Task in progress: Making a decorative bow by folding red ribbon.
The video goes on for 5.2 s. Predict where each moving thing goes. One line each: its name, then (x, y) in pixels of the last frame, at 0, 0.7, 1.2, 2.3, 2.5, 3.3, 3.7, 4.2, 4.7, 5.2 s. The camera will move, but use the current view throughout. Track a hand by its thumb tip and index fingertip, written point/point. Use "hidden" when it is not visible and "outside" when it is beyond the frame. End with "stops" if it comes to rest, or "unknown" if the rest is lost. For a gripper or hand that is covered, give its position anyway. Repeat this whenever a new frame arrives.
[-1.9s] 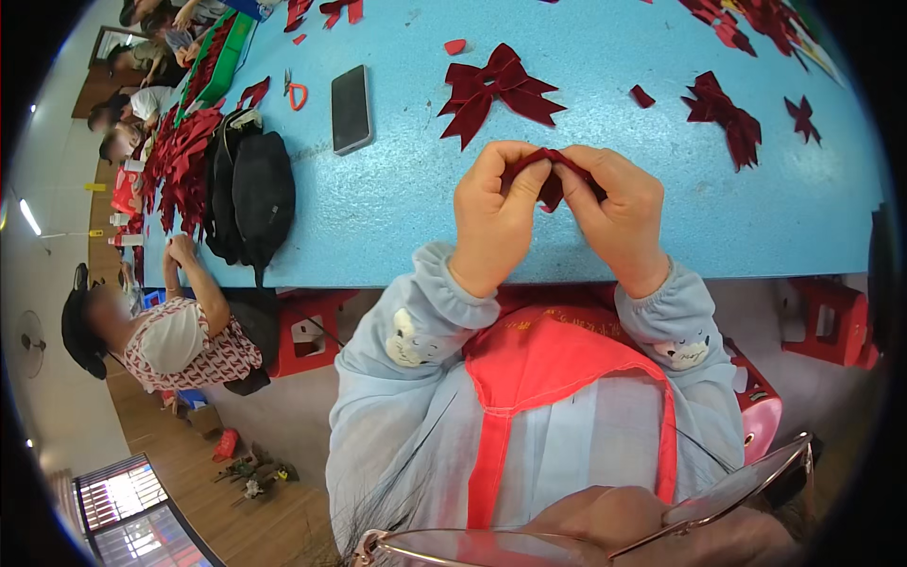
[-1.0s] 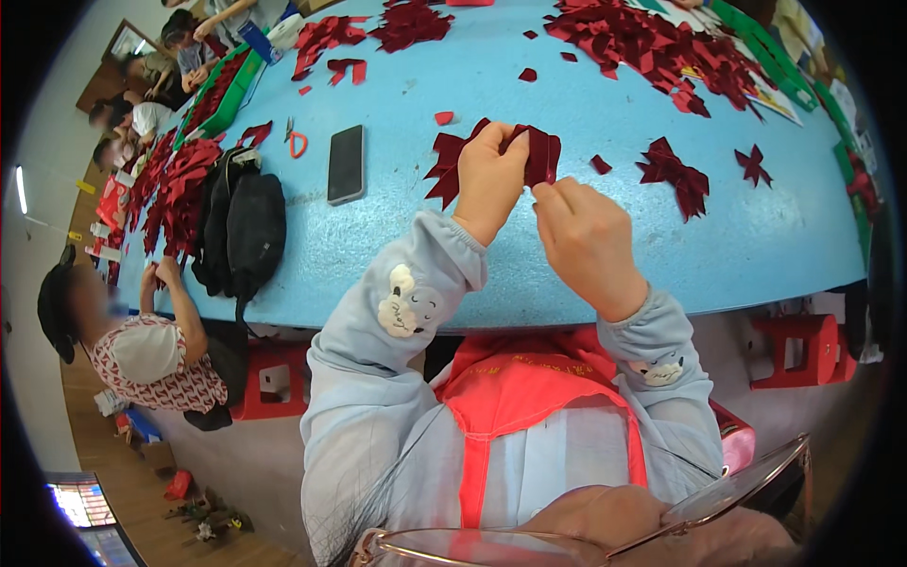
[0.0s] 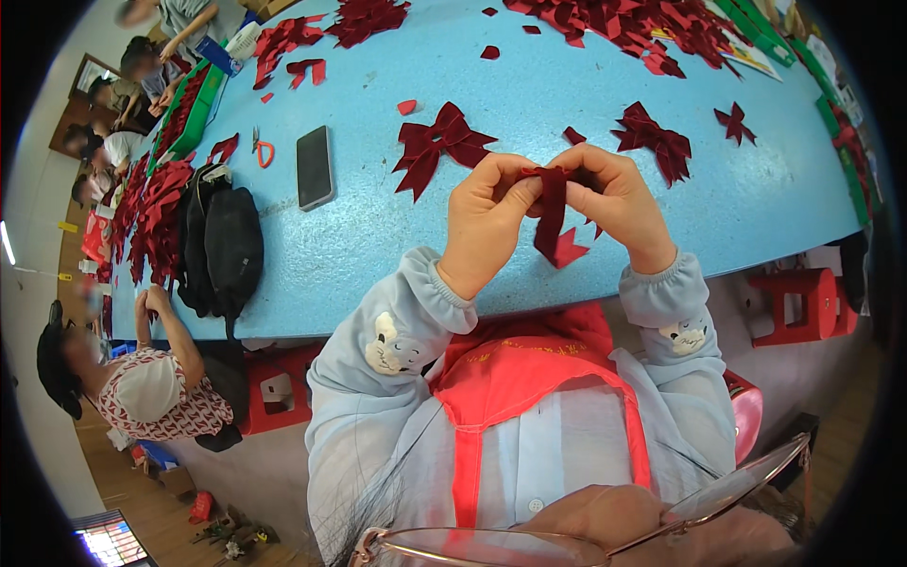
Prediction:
dark red velvet ribbon strip: (553, 196) (563, 187) (558, 181) (522, 174) (518, 169) (522, 170) (526, 173) (524, 169) (544, 179) (541, 234)
left hand: (542, 177)/(543, 172) (548, 169)/(551, 168) (542, 187)/(548, 197) (516, 190)/(520, 192) (512, 185)/(517, 189) (517, 189)/(516, 181) (523, 190)/(524, 185) (513, 183)/(516, 186) (528, 220)/(538, 215) (508, 209)/(522, 199)
right hand: (562, 186)/(553, 173) (566, 176)/(565, 169) (565, 162)/(565, 154) (534, 167)/(527, 165) (530, 163)/(524, 164) (526, 169)/(531, 172) (533, 168)/(540, 169) (535, 170)/(532, 159) (561, 145)/(555, 142) (549, 230)/(540, 226)

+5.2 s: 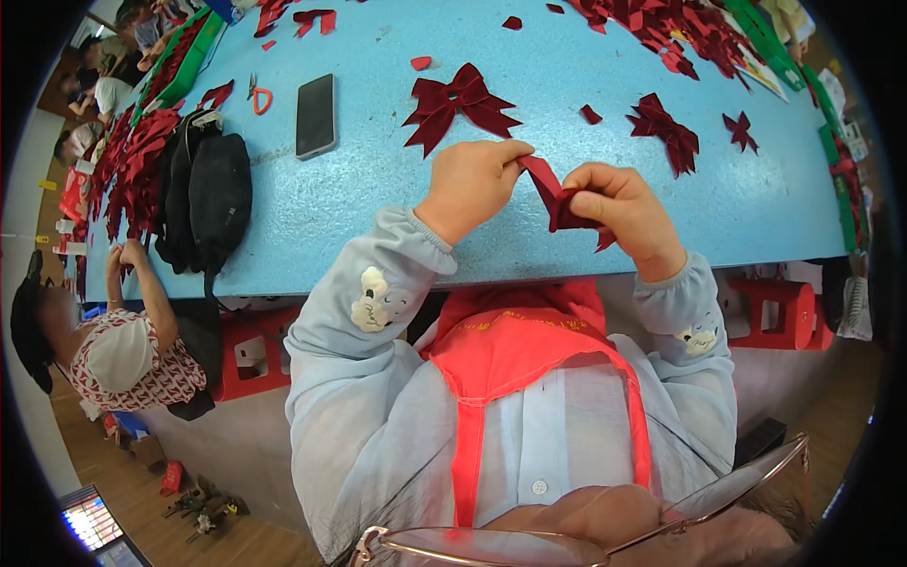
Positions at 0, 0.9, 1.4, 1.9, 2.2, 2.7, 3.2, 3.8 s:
dark red velvet ribbon strip: (560, 203) (557, 188) (562, 203) (598, 194) (599, 164) (572, 149) (574, 164) (550, 157)
left hand: (525, 175)/(539, 167) (552, 163)/(584, 138) (547, 176)/(589, 144) (574, 220)/(607, 224) (543, 251)/(553, 251) (559, 174)/(552, 156) (555, 209)/(568, 173) (519, 170)/(526, 147)
right hand: (575, 198)/(565, 193) (560, 215)/(565, 184) (566, 234)/(558, 216) (589, 188)/(586, 180) (608, 152)/(609, 140) (586, 146)/(586, 129) (597, 148)/(594, 129) (563, 160)/(565, 148)

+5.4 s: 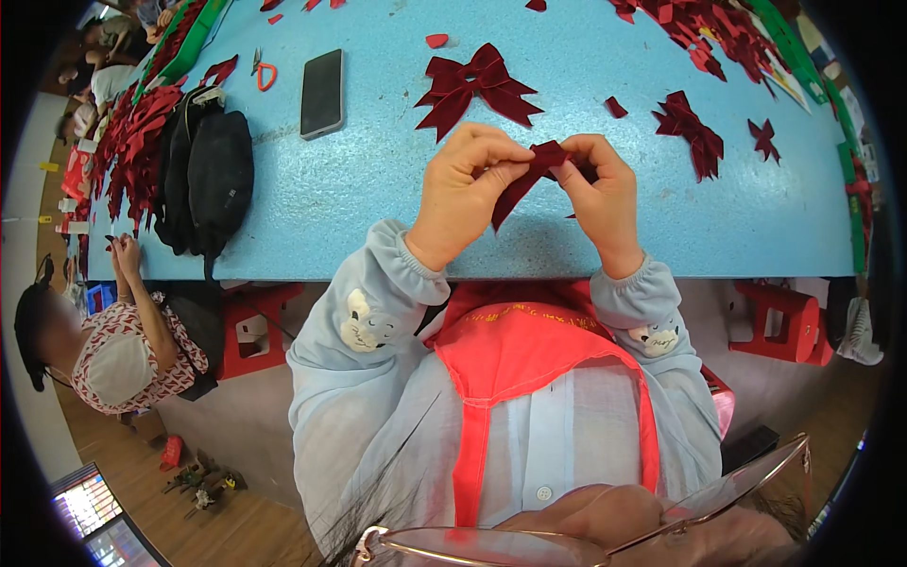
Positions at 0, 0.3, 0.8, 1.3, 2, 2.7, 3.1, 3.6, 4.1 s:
dark red velvet ribbon strip: (540, 163) (519, 165) (526, 179) (540, 163) (531, 180) (538, 184) (527, 177) (529, 171) (527, 167)
left hand: (519, 167)/(530, 147) (518, 147)/(522, 142) (523, 153)/(528, 149) (525, 161)/(536, 142) (514, 174)/(525, 161) (524, 177)/(535, 169) (523, 166)/(527, 160) (511, 184)/(530, 155) (496, 174)/(510, 152)
right hand: (562, 162)/(563, 151) (539, 173)/(541, 164) (543, 181)/(542, 172) (561, 162)/(559, 153) (548, 177)/(548, 166) (553, 168)/(545, 160) (548, 169)/(547, 161) (554, 162)/(552, 156) (549, 169)/(547, 161)

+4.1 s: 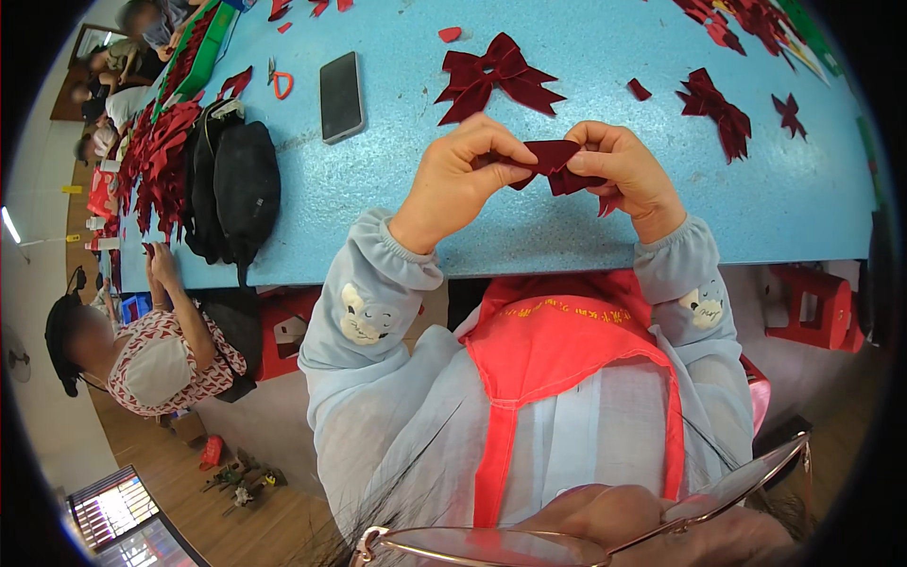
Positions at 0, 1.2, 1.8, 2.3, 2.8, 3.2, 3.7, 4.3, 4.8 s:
dark red velvet ribbon strip: (553, 162) (541, 166) (540, 178) (542, 169) (521, 170) (535, 175) (537, 167) (529, 156) (537, 174)
left hand: (521, 170)/(533, 148) (516, 157)/(521, 153) (531, 200)/(549, 177) (526, 194)/(538, 166) (502, 152)/(503, 140) (511, 169)/(512, 161) (517, 182)/(521, 175) (509, 149)/(516, 140) (536, 180)/(541, 154)
right hand: (575, 162)/(573, 154) (551, 163)/(551, 156) (566, 154)/(562, 143) (562, 154)/(561, 149) (544, 176)/(545, 169) (543, 168)/(543, 160) (542, 159)/(541, 153) (545, 158)/(543, 150) (548, 164)/(543, 154)

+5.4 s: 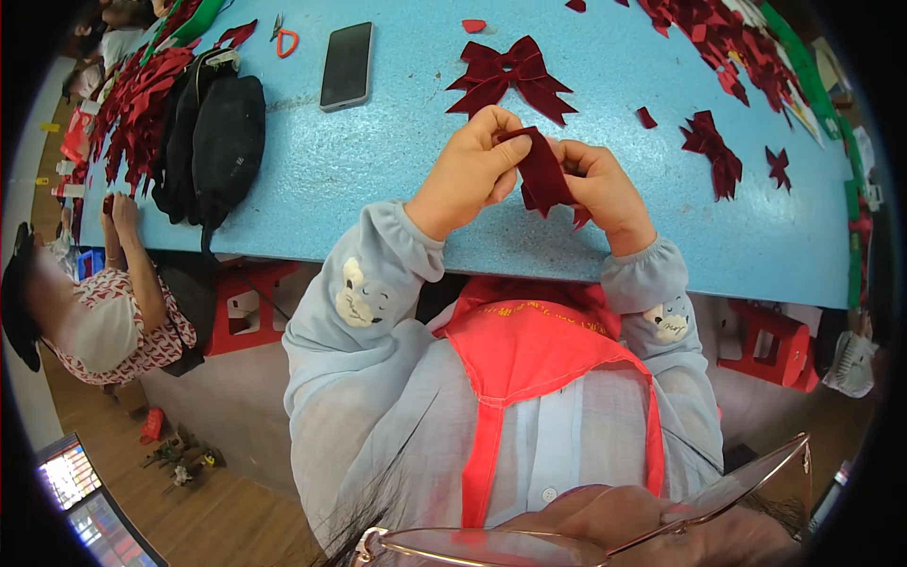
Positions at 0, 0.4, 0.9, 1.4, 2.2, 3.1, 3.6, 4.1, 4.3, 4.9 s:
dark red velvet ribbon strip: (543, 173) (543, 181) (532, 168) (537, 156) (553, 146) (549, 136) (563, 130) (569, 138) (569, 144) (575, 114)
left hand: (528, 148)/(531, 140) (512, 136)/(521, 140) (514, 112)/(526, 115) (510, 103)/(516, 102) (541, 123)/(548, 118) (532, 97)/(543, 94) (550, 120)/(562, 116) (559, 131)/(579, 129) (559, 135)/(572, 130) (545, 134)/(568, 131)
right hand: (547, 176)/(545, 170) (556, 180)/(554, 178) (544, 182)/(535, 159) (555, 177)/(546, 154) (564, 137)/(561, 140) (564, 154)/(562, 145) (578, 129)/(577, 122) (582, 125)/(584, 118) (584, 128)/(587, 118) (593, 127)/(600, 121)

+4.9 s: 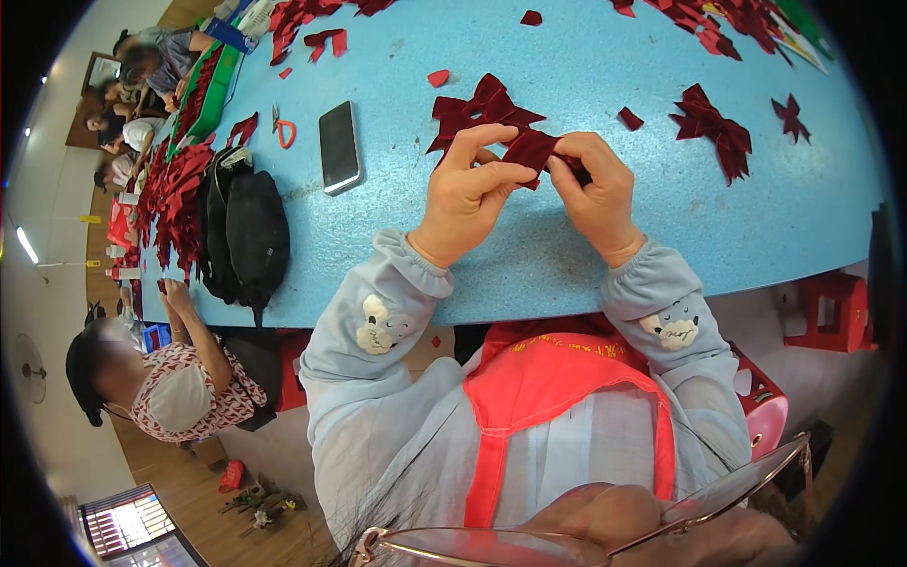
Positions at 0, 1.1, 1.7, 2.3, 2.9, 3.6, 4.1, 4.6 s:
dark red velvet ribbon strip: (536, 152) (537, 170) (536, 169) (534, 168) (537, 172) (542, 178) (532, 173) (529, 170)
left hand: (513, 180)/(530, 173) (512, 169)/(523, 162) (512, 172)/(519, 168) (517, 171)/(516, 165) (518, 172)/(520, 165) (526, 172)/(524, 165) (520, 172)/(515, 164) (517, 171)/(514, 162)
right hand: (559, 158)/(563, 150) (542, 164)/(543, 164) (542, 160)/(538, 157) (543, 157)/(539, 156) (541, 163)/(536, 162) (544, 163)/(538, 159) (548, 159)/(541, 156) (546, 170)/(539, 165)

